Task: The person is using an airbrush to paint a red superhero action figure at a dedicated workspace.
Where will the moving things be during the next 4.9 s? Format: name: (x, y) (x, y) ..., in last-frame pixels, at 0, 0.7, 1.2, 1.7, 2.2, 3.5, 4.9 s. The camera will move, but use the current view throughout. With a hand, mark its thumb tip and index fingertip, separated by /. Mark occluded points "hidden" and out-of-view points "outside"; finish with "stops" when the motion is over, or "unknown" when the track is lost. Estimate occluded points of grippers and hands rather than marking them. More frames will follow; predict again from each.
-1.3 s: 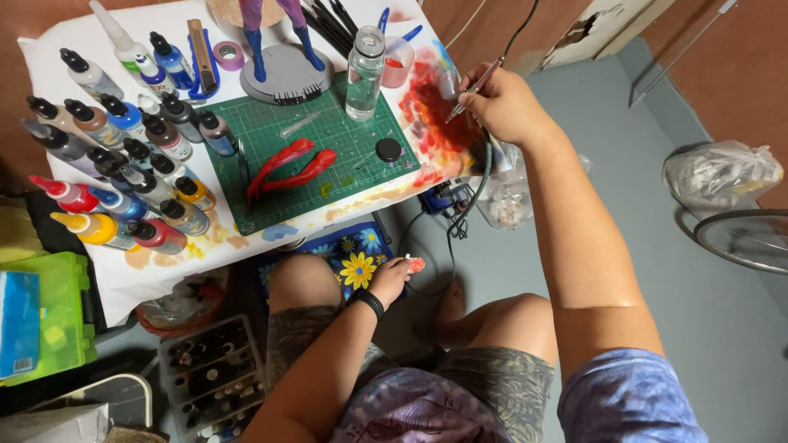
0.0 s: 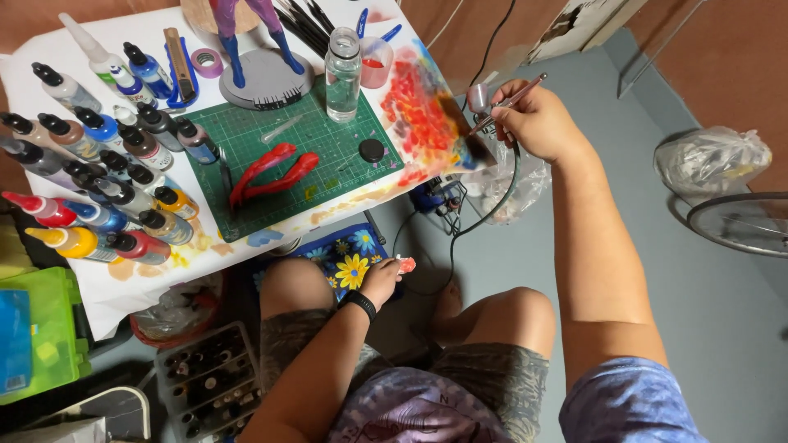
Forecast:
silver airbrush with paint cup: (502, 107) (502, 94) (490, 72) (471, 56) (463, 46) (481, 73) (435, 82)
right hand: (498, 112)/(497, 109) (496, 99)/(497, 95) (482, 77)/(483, 74) (463, 59)/(464, 57) (455, 47)/(459, 43) (477, 86)/(473, 69) (427, 89)/(426, 91)

